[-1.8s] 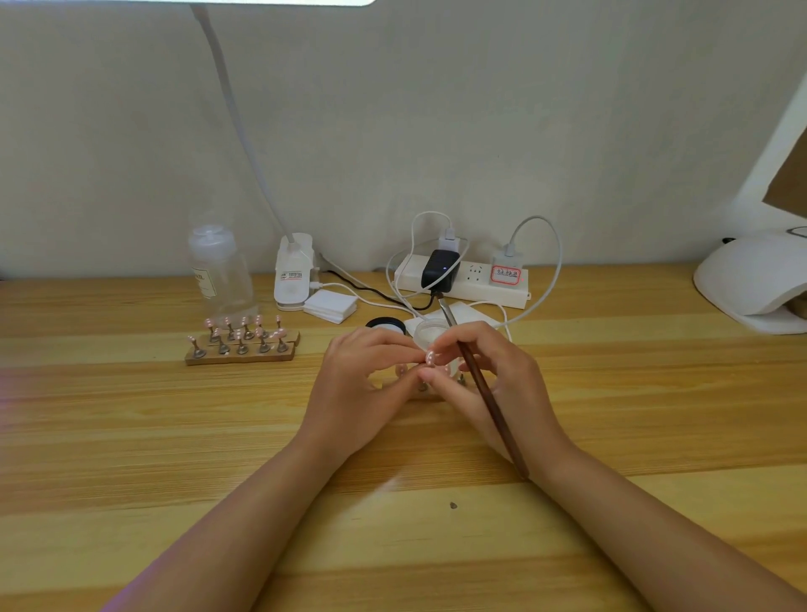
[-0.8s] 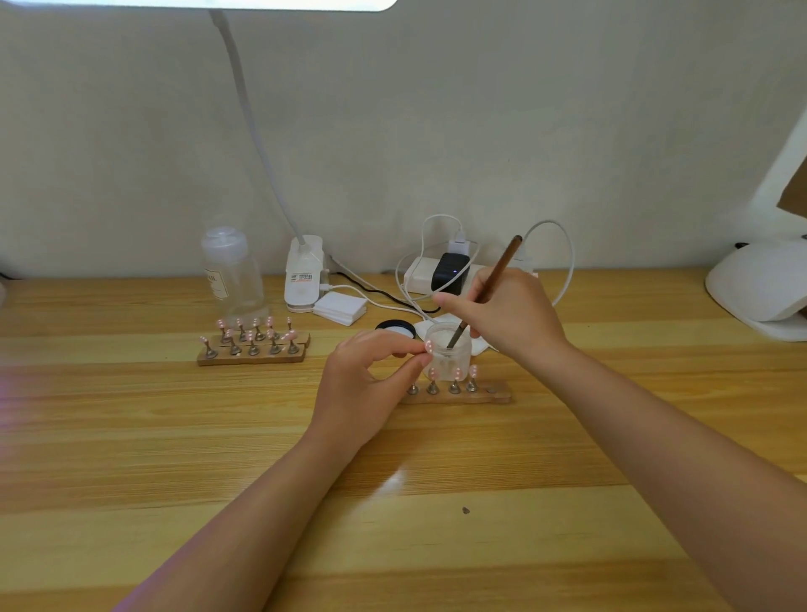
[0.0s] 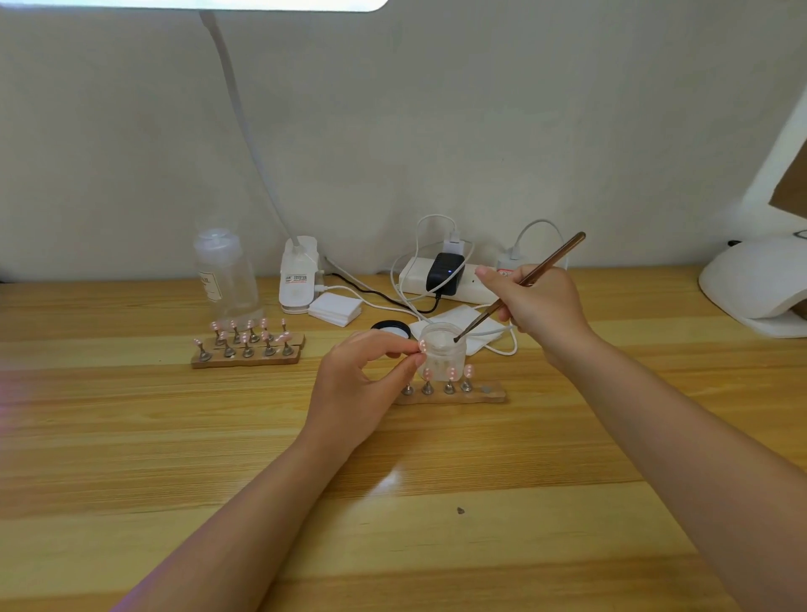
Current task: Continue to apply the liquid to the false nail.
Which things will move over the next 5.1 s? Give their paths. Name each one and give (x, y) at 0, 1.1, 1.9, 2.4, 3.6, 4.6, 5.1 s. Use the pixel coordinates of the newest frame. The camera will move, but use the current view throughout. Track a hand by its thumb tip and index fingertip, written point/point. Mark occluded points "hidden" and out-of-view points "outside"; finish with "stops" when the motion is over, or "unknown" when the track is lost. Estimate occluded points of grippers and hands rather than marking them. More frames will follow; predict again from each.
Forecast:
brown-handled nail brush: (520, 286) (523, 382) (515, 391) (514, 391) (534, 388) (510, 389) (534, 384)
right hand: (480, 263)/(498, 294) (480, 328)/(448, 350) (474, 338)/(446, 362) (474, 339)/(445, 365) (494, 337)/(461, 369) (469, 336)/(444, 362) (499, 332)/(463, 363)

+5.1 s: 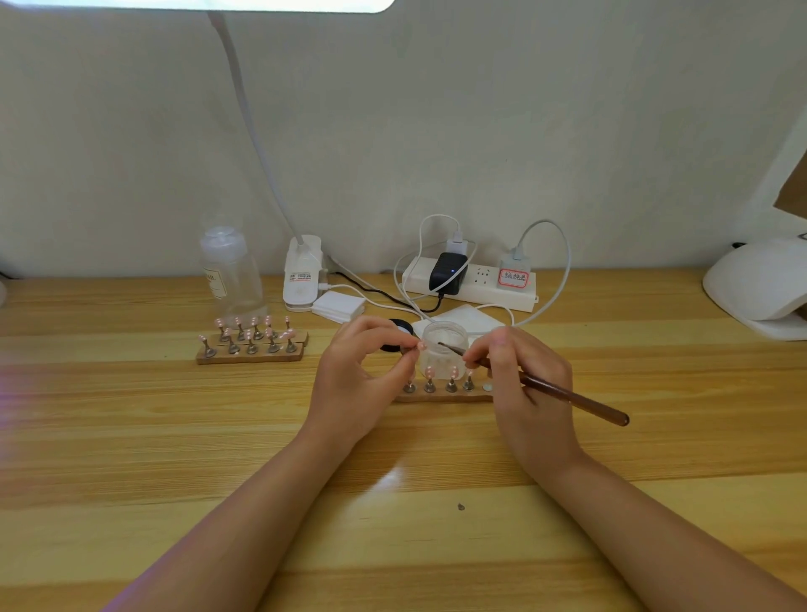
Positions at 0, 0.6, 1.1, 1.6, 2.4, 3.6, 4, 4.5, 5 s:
brown-handled nail brush: (535, 382) (521, 395) (521, 393) (515, 389) (524, 392) (514, 386) (526, 386) stops
right hand: (500, 330)/(464, 361) (478, 340)/(450, 375) (478, 338)/(448, 373) (475, 337)/(446, 370) (479, 338)/(449, 378) (477, 335)/(446, 359) (489, 333)/(454, 362) (491, 332)/(456, 364) (484, 333)/(454, 371)

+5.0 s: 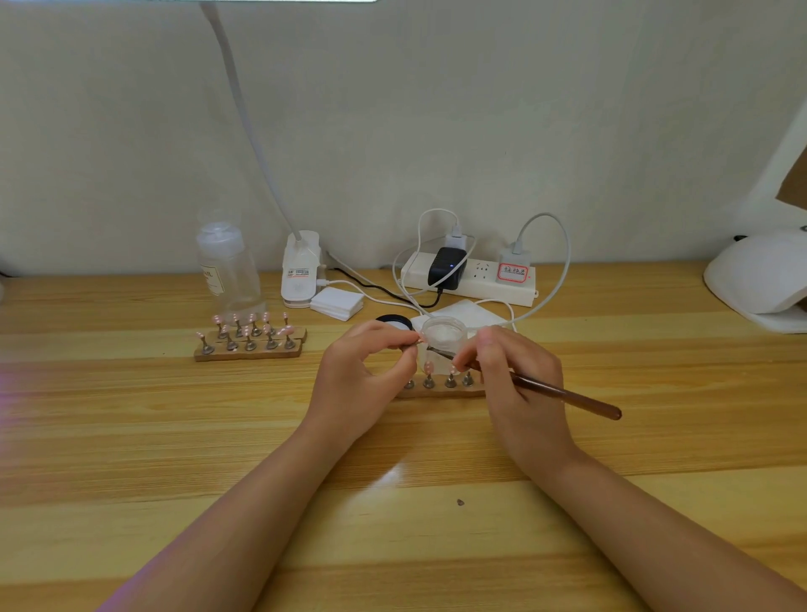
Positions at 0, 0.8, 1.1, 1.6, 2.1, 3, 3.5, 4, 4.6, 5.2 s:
brown-handled nail brush: (526, 382) (530, 381) (517, 378) (520, 380) (526, 385) (488, 372) (490, 378) (559, 327) (548, 378) (559, 395)
pink false nail on metal stand: (420, 338) (420, 338) (419, 335) (420, 342) (420, 341) (427, 339) (436, 347) (489, 304) (492, 370) (487, 324)
small wooden board with false nails: (448, 391) (448, 391) (448, 391) (448, 391) (448, 391) (448, 391) (448, 391) (448, 391) (454, 388) (451, 352)
left hand: (413, 350)/(426, 326) (412, 352)/(426, 329) (411, 346)/(422, 325) (416, 349)/(423, 337) (415, 351)/(422, 334) (421, 354)/(433, 325) (429, 361)/(442, 331) (441, 376)/(426, 326) (438, 390)/(426, 345) (430, 366)/(411, 335)
right hand: (483, 328)/(453, 366) (495, 326)/(456, 361) (485, 327)/(450, 355) (488, 327)/(453, 356) (489, 329)/(454, 360) (422, 362)/(441, 325) (429, 357)/(440, 338) (484, 304)/(499, 295) (485, 374)/(493, 363) (513, 383)/(517, 380)

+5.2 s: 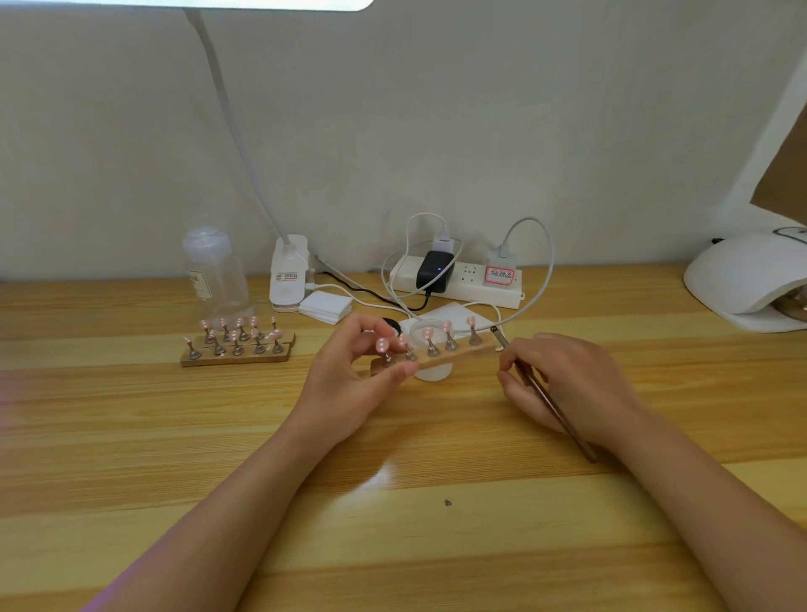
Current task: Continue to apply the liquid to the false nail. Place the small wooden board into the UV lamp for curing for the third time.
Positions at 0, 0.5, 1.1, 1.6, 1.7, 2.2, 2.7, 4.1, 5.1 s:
brown-handled nail brush: (543, 395) (500, 400) (493, 409) stops
pink false nail on metal stand: (473, 327) (450, 301) (458, 307) (545, 293) (630, 280) (741, 288) hidden hidden hidden
small wooden board with false nails: (434, 355) (418, 335) (425, 337) (551, 319) (642, 309) (749, 310) outside outside outside
small wooden board with false nails: (793, 307) (793, 307) (793, 307) (793, 307) (793, 307) (793, 307) (793, 307) outside hidden
left hand: (417, 369)/(398, 338) (403, 347)/(380, 320) (408, 352)/(384, 323) (483, 343)/(452, 301) (554, 338)/(528, 294) (712, 321)/(681, 301) outside (765, 327)/(798, 321) (758, 323)/(784, 318)
right hand: (499, 384)/(503, 381) (481, 372)/(443, 351) (499, 351)/(464, 334) (599, 334)/(579, 339) (621, 337)/(606, 346) (748, 287)/(718, 295) outside (779, 322)/outside outside

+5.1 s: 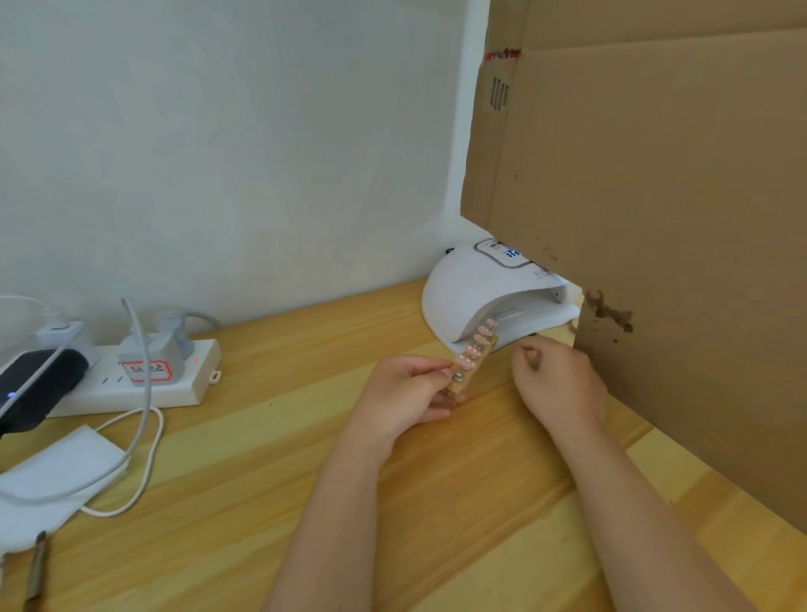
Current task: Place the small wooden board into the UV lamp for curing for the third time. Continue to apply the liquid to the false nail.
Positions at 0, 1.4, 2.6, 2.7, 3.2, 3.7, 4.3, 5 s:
brown-handled nail brush: (35, 578) (35, 578) (35, 578) (35, 578) (35, 578) (35, 578) (35, 578) outside
small wooden board with false nails: (472, 361) (512, 330) (506, 317) (504, 310) (504, 313) (505, 316) (505, 316) hidden
left hand: (453, 366)/(467, 363) (510, 331)/(506, 342) (487, 265)/(490, 241) (493, 258)/(494, 238) (496, 248)/(494, 237) (183, 247)/(229, 243) outside outside
right hand: (523, 341)/(512, 336) (520, 348)/(519, 331) (512, 333)/(500, 305) (516, 333)/(504, 301) (513, 315)/(496, 327) (391, 313)/(373, 331) outside outside

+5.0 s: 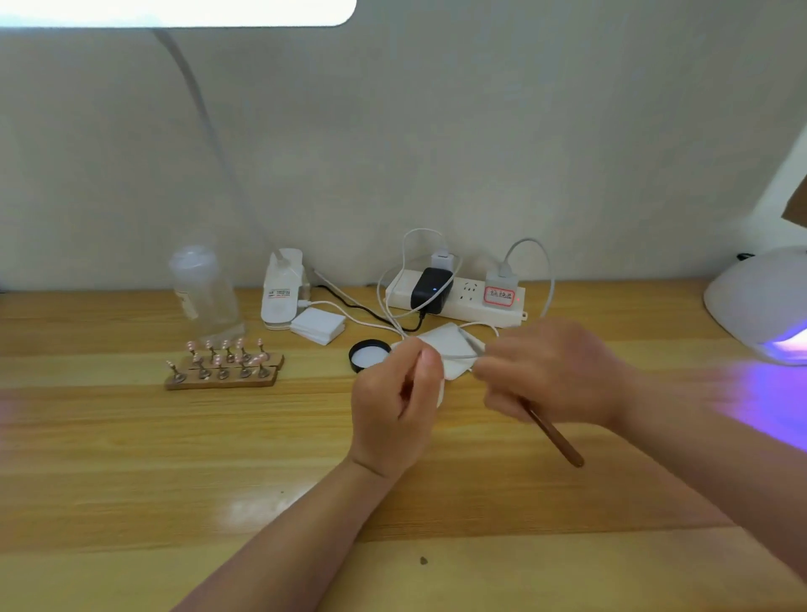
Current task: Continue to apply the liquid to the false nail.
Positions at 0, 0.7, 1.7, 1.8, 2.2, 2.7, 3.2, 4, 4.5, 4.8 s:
brown-handled nail brush: (525, 401) (454, 371) (523, 349) (524, 328) (497, 319) (436, 320) (488, 308) (524, 315) (507, 395) (513, 455)
small wooden board with false nails: (221, 381) (221, 381) (408, 454) (435, 445) (451, 435) (449, 435) (445, 429) stops
left hand: (422, 345)/(435, 381) (163, 322)/(173, 300) (375, 459)/(379, 432) (405, 451)/(409, 421) (420, 435)/(419, 409) (418, 432)/(412, 415) (417, 428)/(406, 417) (416, 425)/(406, 426) (413, 423)/(408, 426) (408, 418)/(407, 417)
right hand: (491, 367)/(491, 370) (430, 343)/(429, 341) (476, 286)/(455, 330) (487, 268)/(463, 316) (446, 285)/(474, 336) (382, 315)/(423, 342) (449, 272)/(463, 315) (488, 287)/(492, 321) (464, 328)/(433, 368) (449, 387)/(434, 421)

